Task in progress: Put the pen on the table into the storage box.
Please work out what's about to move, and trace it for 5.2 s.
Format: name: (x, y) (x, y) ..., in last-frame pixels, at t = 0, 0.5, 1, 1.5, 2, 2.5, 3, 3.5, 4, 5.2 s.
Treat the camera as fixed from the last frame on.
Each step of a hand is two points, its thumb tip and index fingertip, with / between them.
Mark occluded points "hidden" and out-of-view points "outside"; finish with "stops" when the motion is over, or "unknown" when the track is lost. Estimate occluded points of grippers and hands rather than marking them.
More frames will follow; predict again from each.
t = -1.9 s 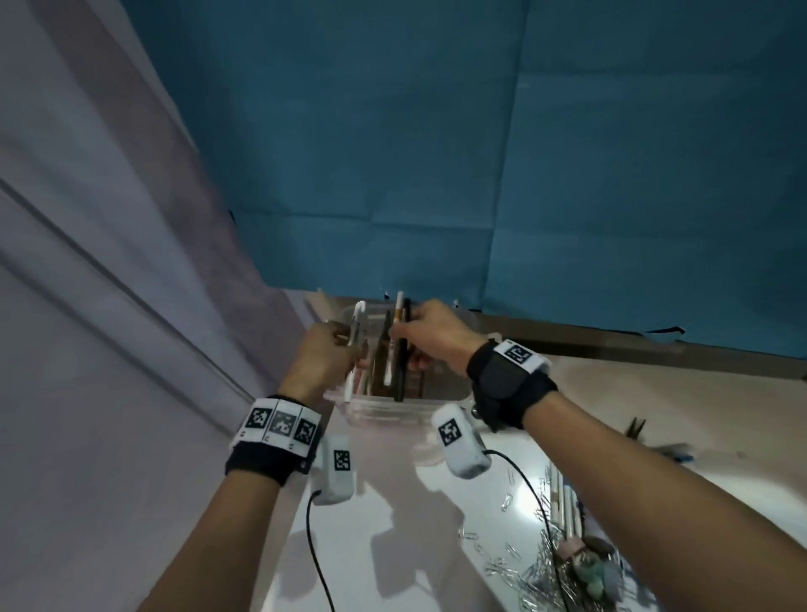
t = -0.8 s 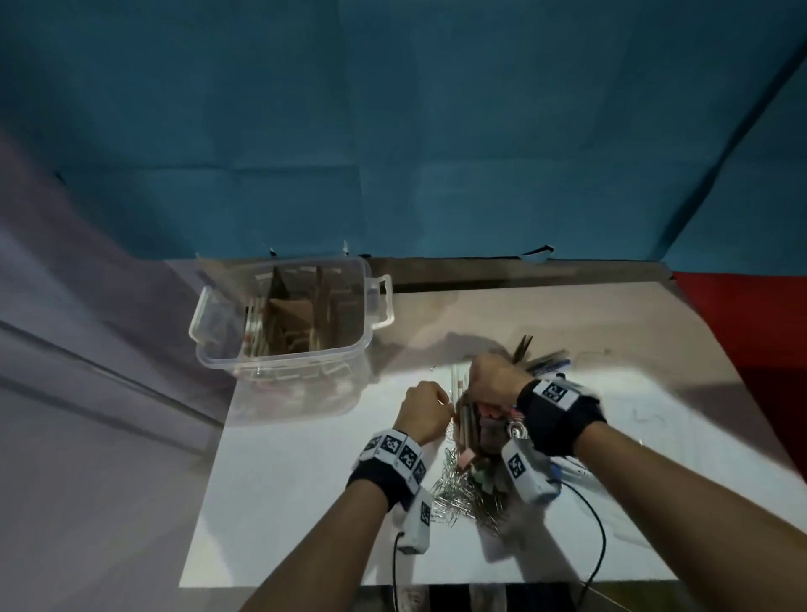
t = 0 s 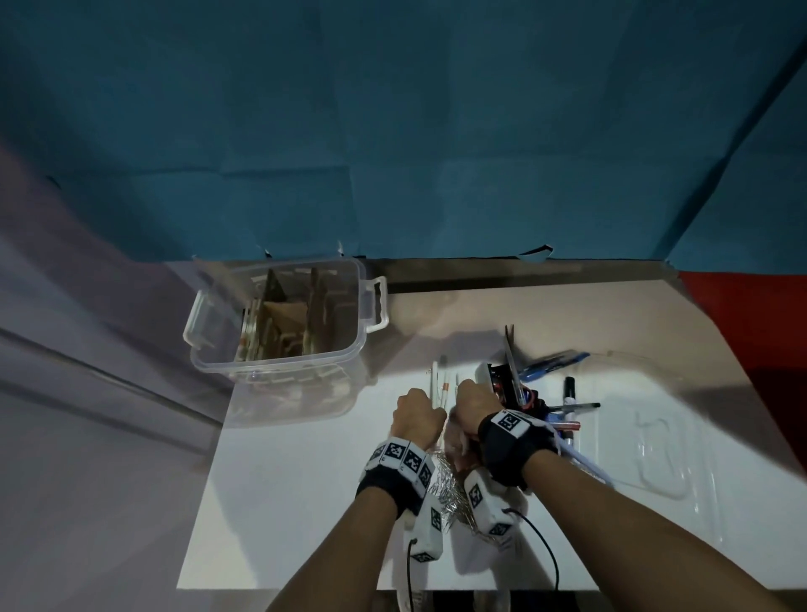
white pens with orange band: (438, 387) (450, 382) (346, 296) (225, 318) hidden hidden hidden hidden hidden hidden
white pens with blue band: (456, 391) (476, 352) (380, 287) (209, 302) hidden hidden hidden hidden hidden hidden
pair of white pens: (580, 474) (580, 474) (580, 474) (580, 474) (580, 474) (580, 474) (594, 476) (609, 477) (460, 400) (212, 291)
pale blue pen: (583, 459) (583, 459) (583, 459) (583, 459) (583, 459) (583, 459) (559, 440) (594, 371) (524, 401) (251, 292)
left hand: (439, 412)/(430, 415) (448, 411)/(436, 405) (361, 320)/(362, 322) (224, 316)/(211, 316) (379, 302)/(384, 314) (547, 436)/(548, 441) (569, 495)/(577, 496) (558, 473)/(563, 470) (415, 408)/(433, 405) (223, 326)/(220, 335)
right hand: (461, 409)/(462, 402) (472, 359)/(477, 365) (397, 291)/(405, 305) (230, 292)/(242, 308) (392, 288)/(398, 304) (573, 428)/(574, 438) (579, 450)/(577, 454) (602, 386)/(601, 392) (527, 421)/(536, 417) (240, 292)/(246, 302)

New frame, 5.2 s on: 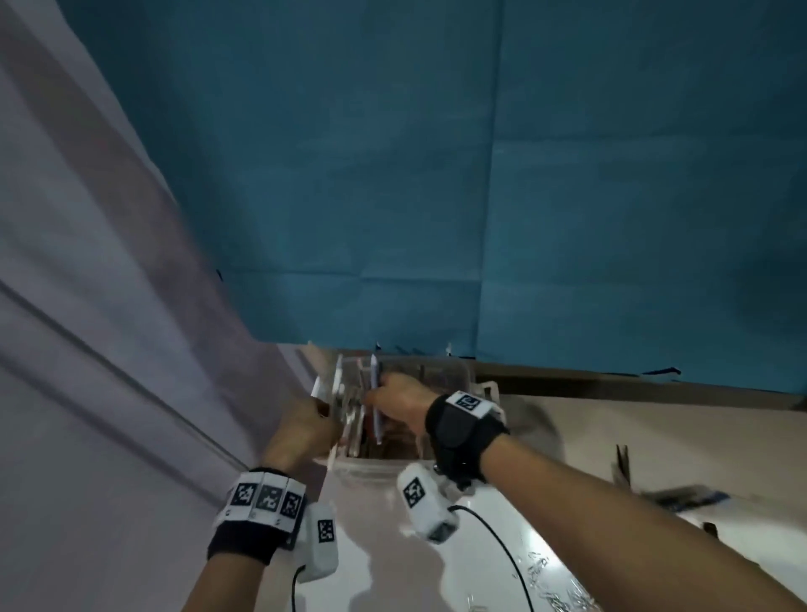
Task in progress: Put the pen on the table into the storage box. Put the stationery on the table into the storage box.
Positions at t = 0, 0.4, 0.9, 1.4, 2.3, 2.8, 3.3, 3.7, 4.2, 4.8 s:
blue pen: (687, 500) (687, 500) (687, 500) (687, 500) (715, 469) (679, 476) (733, 539) (795, 565) (616, 457) (352, 409)
black pen: (710, 569) (710, 569) (710, 569) (735, 551) (783, 515) (695, 478) (746, 532) outside (626, 451) (357, 391)
grey pen with clear cap: hidden hidden hidden hidden (697, 468) (608, 447) (627, 486) (600, 466) (560, 436) (335, 411)
left hand: (339, 425)/(334, 434) (383, 413)/(393, 417) (632, 510)/(634, 528) (633, 503)/(647, 529) (703, 493)/(687, 485) (620, 454)/(614, 464) (636, 489)/(624, 475) (629, 514)/(608, 486) (578, 438)/(583, 448) (324, 393)/(320, 397)
right hand: (363, 396)/(365, 405) (414, 401)/(420, 409) (705, 526)/(713, 540) (709, 549)/(710, 555) (763, 504)/(762, 516) (673, 457)/(665, 472) (718, 514)/(722, 533) (781, 539)/(789, 559) (617, 451)/(611, 455) (347, 392)/(355, 403)

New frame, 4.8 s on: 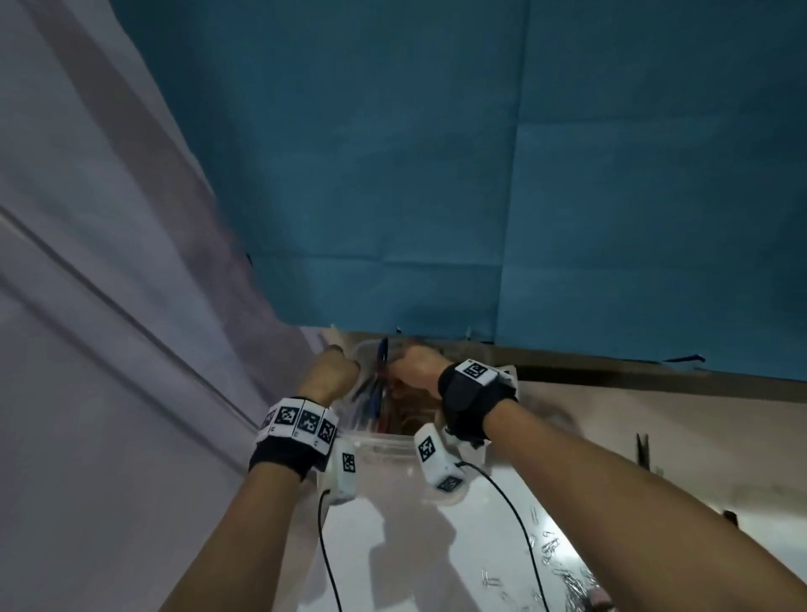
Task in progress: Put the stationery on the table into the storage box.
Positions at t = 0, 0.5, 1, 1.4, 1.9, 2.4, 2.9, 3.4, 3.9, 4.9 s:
thick blue highlighter: outside outside outside outside (709, 608) (713, 606) (750, 592) (470, 386) (471, 398) hidden
green highlighter: outside outside outside outside outside outside outside (556, 419) hidden hidden
white marker with black cap: hidden hidden (718, 542) (705, 539) (724, 567) (724, 554) (783, 512) (557, 403) (489, 348) hidden
white marker with blue cap: (717, 551) (717, 551) (717, 551) (717, 551) hidden hidden hidden hidden hidden (692, 527)
left hand: (353, 367)/(349, 371) (598, 436)/(611, 457) (712, 581)/(711, 580) (722, 594)/(709, 590) (723, 592)/(707, 594) outside (739, 610)/(724, 603) (481, 383)/(484, 389) (465, 365)/(466, 369) (687, 558)/(679, 550)
right hand: (375, 366)/(382, 378) (612, 398)/(615, 412) (737, 567)/(764, 575) (736, 564)/(747, 563) (726, 583)/(749, 595) (737, 578)/(763, 587) (792, 531)/outside (540, 397)/(545, 404) (490, 353)/(491, 374) (700, 590)/(737, 599)

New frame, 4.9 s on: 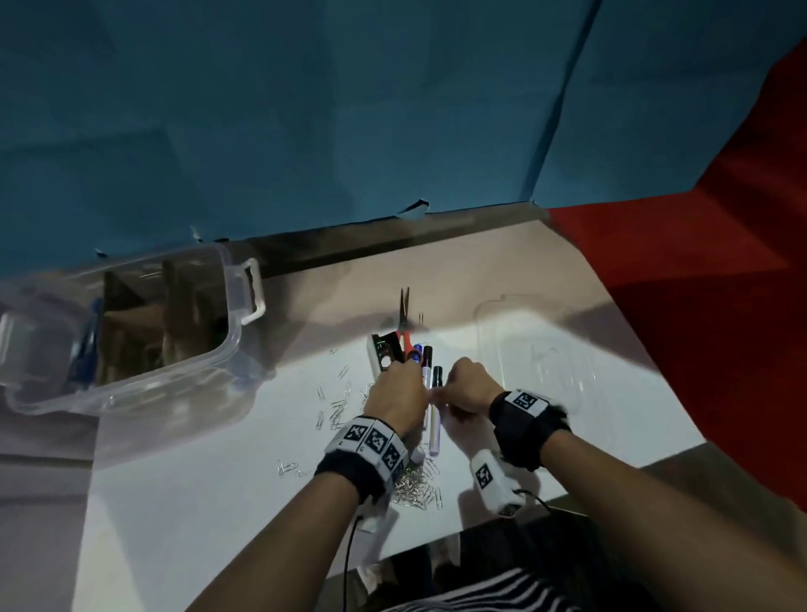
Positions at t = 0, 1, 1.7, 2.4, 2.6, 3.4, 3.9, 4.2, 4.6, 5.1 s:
pair of black-capped markers: (432, 397) (469, 358) (449, 359) (431, 317) (359, 288) hidden hidden hidden hidden hidden
white marker with blue cap: (416, 361) (426, 366) (425, 366) (378, 321) (276, 289) hidden hidden hidden hidden hidden
small white tape roll: hidden (447, 410) (447, 410) (447, 410) (447, 410) (447, 410) (430, 400) (430, 395) (428, 396) (399, 399)
lilac tape roll: (377, 430) (377, 430) (377, 430) (377, 430) (377, 430) (377, 430) (377, 430) (377, 430) (371, 432) (344, 410)
left hand: (420, 385)/(416, 381) (438, 389)/(423, 387) (436, 373)/(410, 371) (383, 330)/(369, 348) (281, 293)/(283, 302) (212, 268)/(222, 279) (362, 411)/(366, 404) (344, 409)/(356, 412) (354, 416)/(372, 404) (342, 420)/(337, 418)
right hand: (434, 403)/(454, 398) (461, 354)/(468, 355) (444, 357)/(445, 355) (425, 310)/(423, 312) (345, 273)/(347, 281) (270, 262)/(280, 274) (420, 408)/(428, 405) (420, 391)/(433, 391) (425, 407)/(429, 397) (395, 412)/(388, 407)

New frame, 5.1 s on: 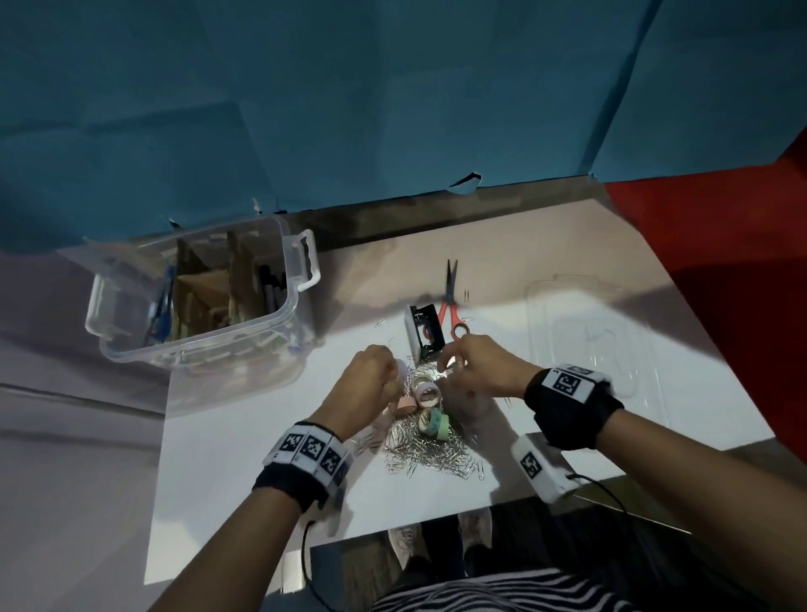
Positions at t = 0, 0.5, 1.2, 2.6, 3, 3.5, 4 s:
small white tape roll: (450, 367) (423, 380) (318, 274) hidden hidden hidden hidden
lilac tape roll: (398, 372) (333, 331) (209, 252) hidden hidden hidden hidden
left hand: (397, 380)/(393, 378) (405, 412)/(407, 398) (225, 255)/(209, 247) (424, 416)/(433, 415) (431, 424)/(426, 427) (419, 409)/(408, 415) (447, 439)/(449, 416)
right hand: (451, 375)/(442, 370) (424, 385)/(430, 379) (300, 268)/(326, 268) (444, 377)/(432, 373) (428, 385)/(434, 387) (429, 383)/(434, 382) (464, 403)/(461, 383)

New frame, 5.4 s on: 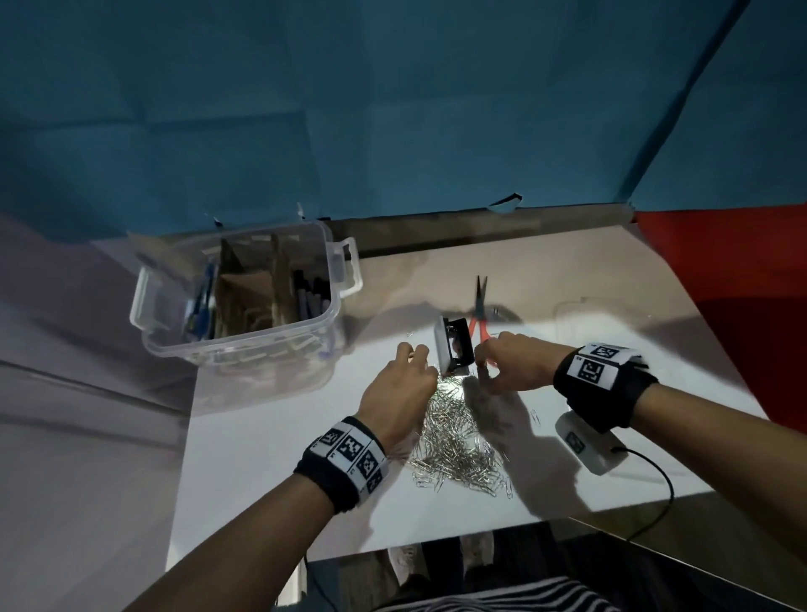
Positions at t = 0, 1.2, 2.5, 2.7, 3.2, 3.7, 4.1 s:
red-handled scissors: (480, 319) (480, 319) (481, 319) (505, 310) (501, 283) (236, 264) (239, 299)
left hand: (407, 388)/(419, 379) (228, 250)/(231, 209) (464, 328)/(461, 323) (466, 321)/(469, 325) (488, 284)/(504, 297) (227, 245)/(216, 248) (254, 280)/(240, 277)
right hand: (482, 383)/(482, 372) (267, 234)/(275, 232) (498, 343)/(499, 332) (521, 337)/(523, 330) (514, 307)/(516, 314) (413, 294)/(420, 304) (384, 294)/(390, 304)

